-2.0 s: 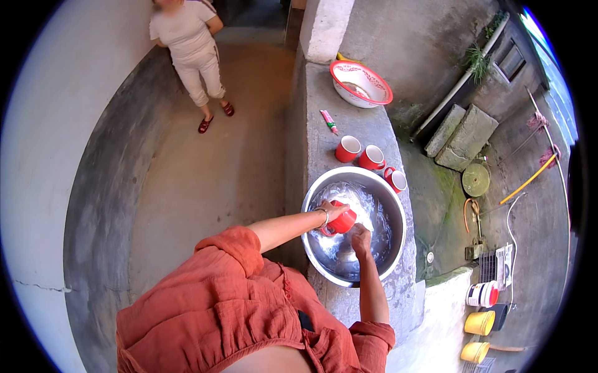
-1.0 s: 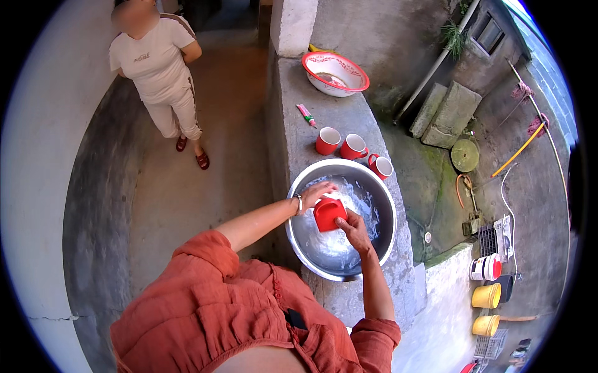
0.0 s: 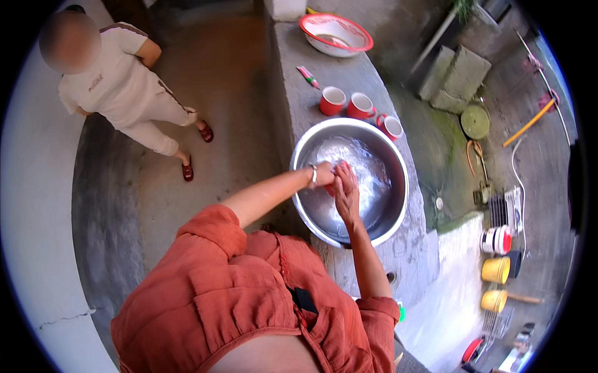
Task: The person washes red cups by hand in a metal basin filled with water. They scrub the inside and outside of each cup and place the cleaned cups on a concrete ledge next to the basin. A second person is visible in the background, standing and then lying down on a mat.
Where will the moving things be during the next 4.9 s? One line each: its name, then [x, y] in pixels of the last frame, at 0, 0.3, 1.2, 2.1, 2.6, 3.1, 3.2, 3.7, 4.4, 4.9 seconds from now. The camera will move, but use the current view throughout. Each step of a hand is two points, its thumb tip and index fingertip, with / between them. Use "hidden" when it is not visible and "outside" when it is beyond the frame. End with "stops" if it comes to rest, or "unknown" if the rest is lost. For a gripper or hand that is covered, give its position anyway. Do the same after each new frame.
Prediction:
red mug with white interior: [334, 186] [350, 189] [344, 185] [347, 194] [334, 181] [344, 178] [346, 177] [338, 179] [336, 194] [334, 173]
left hand: [339, 180]/[342, 180] [344, 194]/[349, 192] [351, 192]/[348, 187] [348, 199]/[348, 196] [335, 185]/[333, 185] [340, 184]/[342, 184] [340, 189]/[343, 186] [335, 174]/[336, 176] [337, 191]/[340, 189] [333, 172]/[334, 169]
right hand: [338, 178]/[340, 167] [359, 166]/[355, 164] [366, 176]/[375, 171] [357, 165]/[350, 183] [355, 179]/[359, 173] [343, 171]/[344, 156] [360, 165]/[355, 157] [365, 171]/[369, 169] [353, 161]/[344, 156] [353, 177]/[353, 175]

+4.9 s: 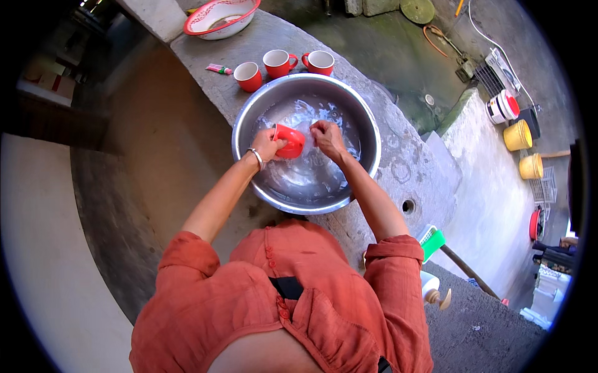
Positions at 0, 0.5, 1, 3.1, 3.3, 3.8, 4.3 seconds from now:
red mug with white interior: [289, 142] [302, 115] [306, 120] [312, 141] [303, 143] [313, 120] [315, 125]
left hand: [286, 141]/[287, 137] [301, 118]/[306, 114] [313, 120]/[317, 124] [316, 131]/[325, 134] [300, 146]/[325, 136] [328, 108]/[330, 123] [329, 116]/[328, 125]
right hand: [310, 132]/[311, 130] [316, 128]/[317, 119] [294, 142]/[304, 128] [331, 139]/[342, 145] [319, 134]/[316, 142] [322, 129]/[319, 120] [314, 155]/[322, 152]

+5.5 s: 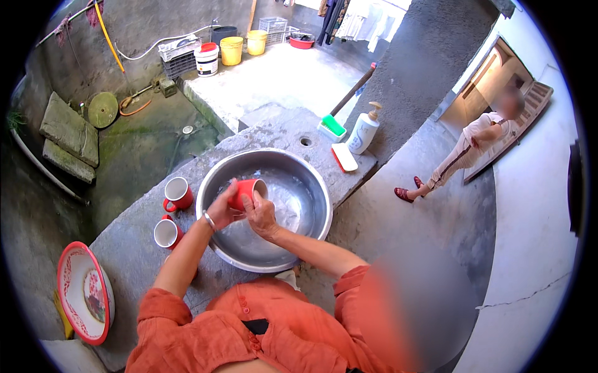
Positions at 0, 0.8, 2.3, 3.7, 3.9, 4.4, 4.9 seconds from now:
red mug with white interior: [249, 194] [242, 198] [247, 194] [255, 202] [260, 204] [262, 205] hidden
left hand: [234, 182]/[246, 188] [228, 179]/[245, 184] [244, 192]/[248, 197] [247, 210]/[249, 208] [252, 216]/[253, 214] [253, 218]/[253, 209] [254, 218]/[255, 214]
right hand: [245, 194]/[248, 197] [244, 202]/[244, 191] [273, 190]/[274, 183] [237, 197]/[231, 183] [253, 180]/[250, 177] [263, 183]/[256, 192] [245, 193]/[243, 186]

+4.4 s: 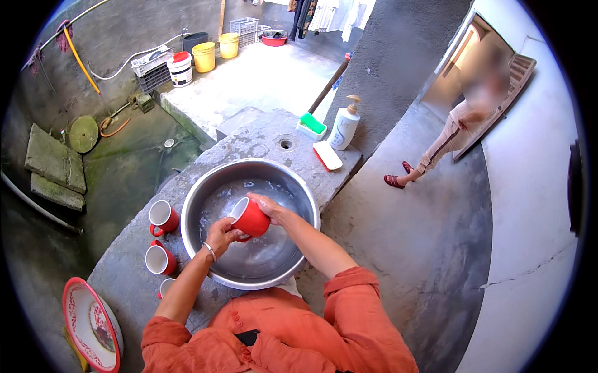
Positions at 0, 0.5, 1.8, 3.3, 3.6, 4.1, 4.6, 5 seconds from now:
red mug with white interior: [250, 217] hidden [235, 215] [248, 220] [242, 207] [226, 207] [251, 221] [250, 219]
left hand: [242, 232]/[241, 223] [243, 233]/[244, 228] [240, 231]/[242, 221] [246, 231]/[248, 224] [235, 218]/[238, 207] [231, 214]/[229, 204] [246, 230]/[252, 216] [251, 234]/[252, 228]
right hand: [248, 195]/[243, 204] [230, 209]/[228, 201] [236, 194]/[242, 193] [241, 197]/[231, 203] [247, 193]/[236, 197] [235, 198]/[230, 191] [245, 193]/[243, 206] [236, 198]/[237, 203]

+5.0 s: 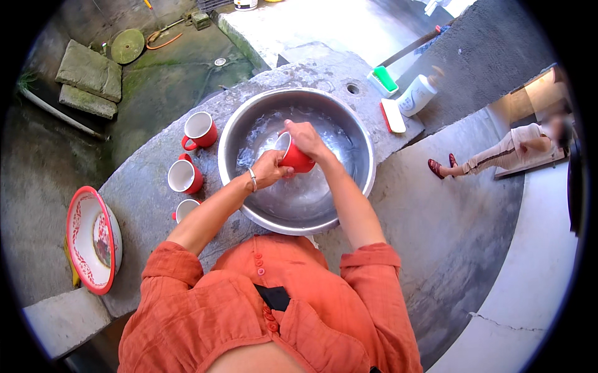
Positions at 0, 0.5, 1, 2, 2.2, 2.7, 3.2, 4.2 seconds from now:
red mug with white interior: [295, 154] [281, 154] [283, 153] [288, 152] [294, 156] [284, 146] [287, 155] [291, 151]
left hand: [292, 171]/[295, 164] [285, 160]/[286, 156] [293, 162]/[298, 159] [295, 154]/[297, 154] [297, 167]/[300, 162] [283, 161]/[287, 150] [286, 158]/[289, 151] [295, 168]/[295, 162]
right hand: [286, 127]/[285, 133] [284, 130]/[282, 123] [279, 138]/[279, 132] [287, 135]/[284, 133] [285, 134]/[282, 139] [290, 130]/[290, 133] [300, 121]/[287, 129] [298, 125]/[290, 113]

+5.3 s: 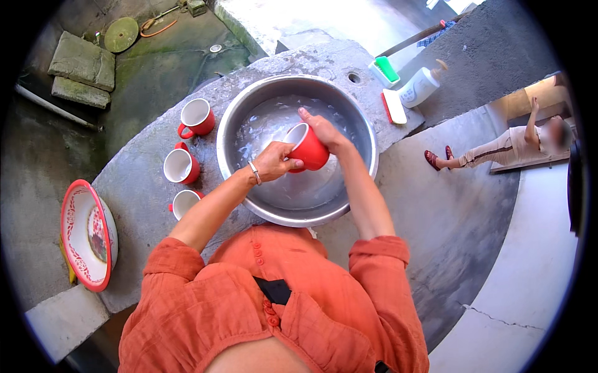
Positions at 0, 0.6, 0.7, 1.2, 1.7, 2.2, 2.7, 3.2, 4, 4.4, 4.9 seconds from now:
red mug with white interior: [306, 147] [304, 133] [297, 138] [293, 153] [299, 144] [291, 132] [287, 128] [286, 127] [286, 137] [281, 135] [287, 133]
left hand: [302, 161]/[301, 157] [301, 144]/[302, 138] [298, 144]/[297, 140] [291, 158]/[295, 145] [290, 160]/[282, 121] [287, 153]/[288, 116] [284, 151]/[286, 116] [283, 148]/[284, 107] [287, 157]/[287, 123] [283, 152]/[286, 117] [289, 134]/[296, 112]
right hand: [301, 111]/[296, 128] [318, 110]/[307, 123] [312, 114]/[314, 122] [292, 133]/[292, 126] [294, 163]/[299, 158] [290, 129]/[283, 131] [287, 144]/[281, 135] [288, 149]/[282, 134] [287, 149]/[281, 136] [279, 139]/[276, 144] [302, 114]/[289, 116]

